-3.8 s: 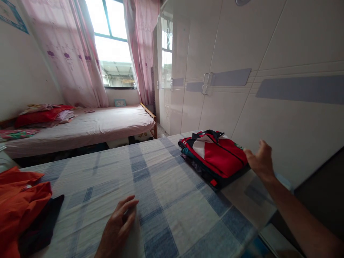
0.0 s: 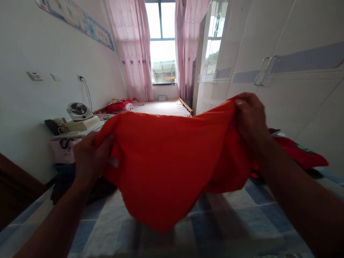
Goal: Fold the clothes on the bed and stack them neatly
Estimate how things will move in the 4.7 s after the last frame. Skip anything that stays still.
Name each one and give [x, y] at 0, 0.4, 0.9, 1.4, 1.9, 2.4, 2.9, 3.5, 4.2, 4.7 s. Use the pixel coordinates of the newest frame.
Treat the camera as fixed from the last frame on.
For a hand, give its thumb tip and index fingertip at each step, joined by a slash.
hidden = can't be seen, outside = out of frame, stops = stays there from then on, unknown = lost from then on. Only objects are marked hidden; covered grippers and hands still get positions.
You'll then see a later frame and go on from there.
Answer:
orange hooded jacket: [172, 158] [174, 157] [175, 156] [173, 183] [173, 178] [172, 177] [166, 167] [173, 143] [179, 155] [179, 161]
left hand: [115, 136]/[115, 136] [142, 167]/[138, 158] [134, 177]/[140, 177] [124, 184]/[124, 187] [121, 176]/[120, 176] [126, 165]/[117, 158] [134, 147]/[134, 145] [131, 153]/[135, 151] [130, 173]/[134, 170] [140, 153]/[141, 152]
right hand: [233, 103]/[235, 98] [210, 145]/[216, 137] [225, 158]/[219, 148] unknown

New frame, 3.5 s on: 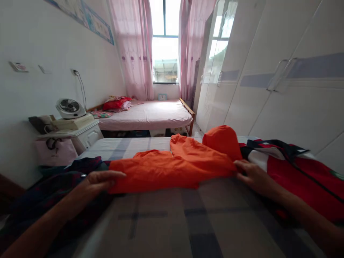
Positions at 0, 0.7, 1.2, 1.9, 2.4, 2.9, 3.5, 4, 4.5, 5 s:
orange hooded jacket: [175, 166] [183, 187] [183, 195] [181, 196] [196, 210] [195, 201] [181, 201] [178, 200] [179, 197] [181, 196]
left hand: [117, 178]/[123, 172] [112, 210]/[120, 201] [130, 174]/[133, 169] [133, 163]/[135, 162] unknown
right hand: [236, 170]/[230, 166] [247, 184]/[238, 177] [226, 166]/[222, 163] [209, 160]/[204, 164] [188, 160]/[193, 165] [191, 137]/[191, 139] [210, 165]/[206, 162] unknown

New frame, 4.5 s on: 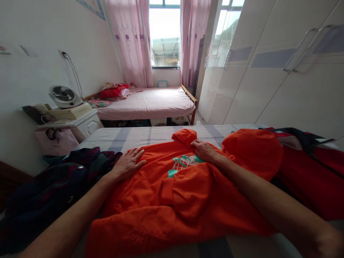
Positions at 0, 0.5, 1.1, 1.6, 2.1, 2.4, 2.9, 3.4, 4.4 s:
left hand: [146, 161]/[146, 153] [120, 235]/[124, 221] [114, 212]/[114, 204] [116, 214]/[120, 192] [128, 205]/[135, 193] [167, 153]/[167, 153] [172, 154]/[170, 153] [172, 153]/[172, 149] [156, 212]/[163, 194]
right hand: [196, 147]/[189, 146] [227, 188]/[226, 187] [236, 184]/[233, 169] [234, 181]/[227, 170] [224, 187]/[222, 189] [224, 186]/[222, 189] [224, 186]/[221, 188] [224, 186]/[222, 189] [209, 199]/[200, 181]

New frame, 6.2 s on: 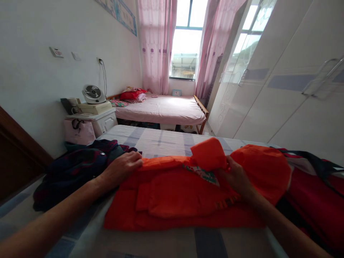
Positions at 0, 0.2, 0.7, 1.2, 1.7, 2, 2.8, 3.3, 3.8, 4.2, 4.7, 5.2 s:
orange hooded jacket: [185, 190] [187, 192] [191, 192] [192, 195] [190, 194] [188, 194] [188, 194] [188, 193] [191, 193] [189, 194] [190, 195] [182, 195]
right hand: [217, 167]/[217, 161] [219, 179]/[218, 176] [237, 177]/[232, 173] [202, 214]/[195, 203] [218, 172]/[213, 172] [216, 167]/[213, 171] [218, 171]/[213, 171] [218, 172]/[211, 170] [199, 181]/[196, 166] [217, 170]/[217, 159] [275, 162]/[270, 158] [230, 201]/[222, 199]

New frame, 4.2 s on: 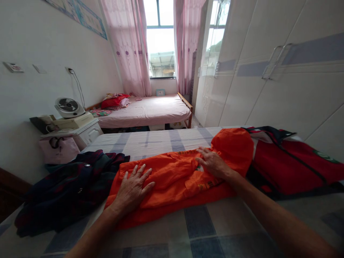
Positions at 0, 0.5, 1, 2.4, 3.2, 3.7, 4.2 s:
orange hooded jacket: [177, 183] [176, 183] [170, 185] [162, 186] [169, 185] [168, 186] [170, 187]
left hand: [153, 182]/[151, 169] [169, 184]/[168, 170] [191, 182]/[193, 171] [152, 235]/[152, 221] [147, 162]/[143, 159] [165, 182]/[159, 167] [147, 173]/[138, 165]
right hand: [199, 156]/[199, 147] [238, 139]/[236, 136] [208, 179]/[203, 179] [125, 198]/[133, 203] [202, 180]/[201, 177] [173, 171]/[174, 158] [192, 163]/[191, 167]

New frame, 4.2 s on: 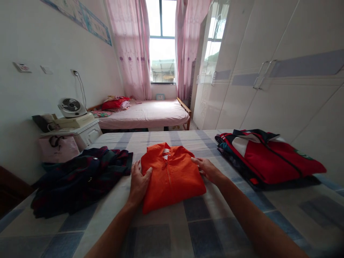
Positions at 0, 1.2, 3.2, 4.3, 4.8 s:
orange hooded jacket: [172, 178] [186, 169] [273, 147] stops
dark plaid shirt: [81, 179] [81, 179] [81, 179] [158, 188] [148, 190]
left hand: [151, 166]/[142, 160] [164, 159]/[163, 154] [97, 174]/[89, 164] [129, 194]/[124, 175] [72, 196]/[76, 190]
right hand: [191, 158]/[190, 162] [221, 174]/[212, 169] unknown

